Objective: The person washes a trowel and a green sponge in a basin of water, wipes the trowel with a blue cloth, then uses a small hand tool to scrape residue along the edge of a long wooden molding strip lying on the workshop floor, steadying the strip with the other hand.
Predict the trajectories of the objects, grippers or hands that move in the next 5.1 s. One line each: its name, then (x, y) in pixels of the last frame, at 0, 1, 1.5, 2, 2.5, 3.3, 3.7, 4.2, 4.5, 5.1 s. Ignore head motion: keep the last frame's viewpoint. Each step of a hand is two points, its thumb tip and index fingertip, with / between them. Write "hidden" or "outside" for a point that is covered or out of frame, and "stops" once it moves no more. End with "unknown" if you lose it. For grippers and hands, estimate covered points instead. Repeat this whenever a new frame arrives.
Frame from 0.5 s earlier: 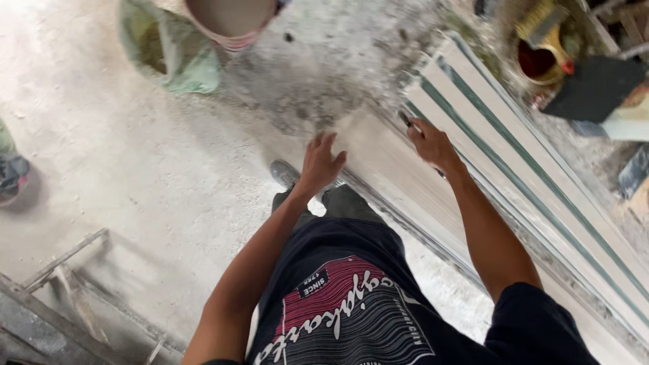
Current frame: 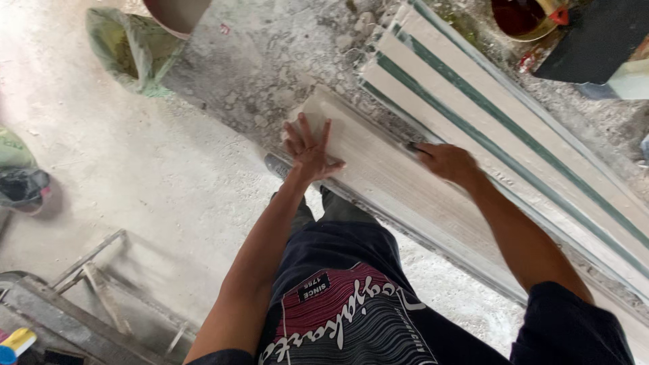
small dark hand scraper: (418, 149) (417, 144) (416, 141) (333, 68) (338, 55) (372, 108) (275, 56) (204, 69) (173, 66) (213, 35)
left hand: (344, 167)/(327, 121) (342, 163)/(323, 118) (345, 165)/(328, 120) (347, 163)/(328, 118) (348, 161)/(329, 118) (345, 171)/(330, 119) (326, 157)/(319, 126) (138, 97)/(137, 91) (143, 71)/(143, 65) (134, 84)/(133, 76)
right hand: (417, 155)/(417, 145) (327, 91)/(325, 83) (420, 159)/(419, 140) (339, 84)/(338, 74) (335, 67)/(337, 60) (382, 121)/(368, 103) (287, 76)/(273, 49) (210, 84)/(216, 82) (196, 96)/(185, 62) (211, 54)/(221, 43)

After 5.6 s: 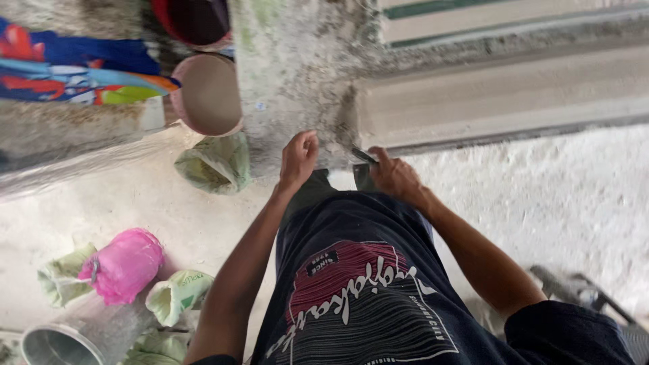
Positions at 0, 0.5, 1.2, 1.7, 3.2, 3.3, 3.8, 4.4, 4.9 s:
small dark hand scraper: (366, 157) (440, 163) (388, 164) (394, 162) (360, 167) (359, 165) hidden hidden hidden
left hand: (318, 138)/(315, 128) (357, 148)/(360, 133) (346, 148)/(354, 131) (349, 148)/(355, 132) (361, 152)/(362, 128) (362, 154)/(362, 130) (364, 161)/(363, 132) (367, 165)/(363, 162) (365, 154)/(364, 146)
right hand: (373, 168)/(376, 156) (416, 161)/(413, 150) (374, 164)/(372, 153) (391, 171)/(372, 151) (359, 169)/(365, 172) (358, 168)/(364, 169) (354, 164)/(356, 163) (355, 168)/(367, 170) (355, 166)/(366, 164)

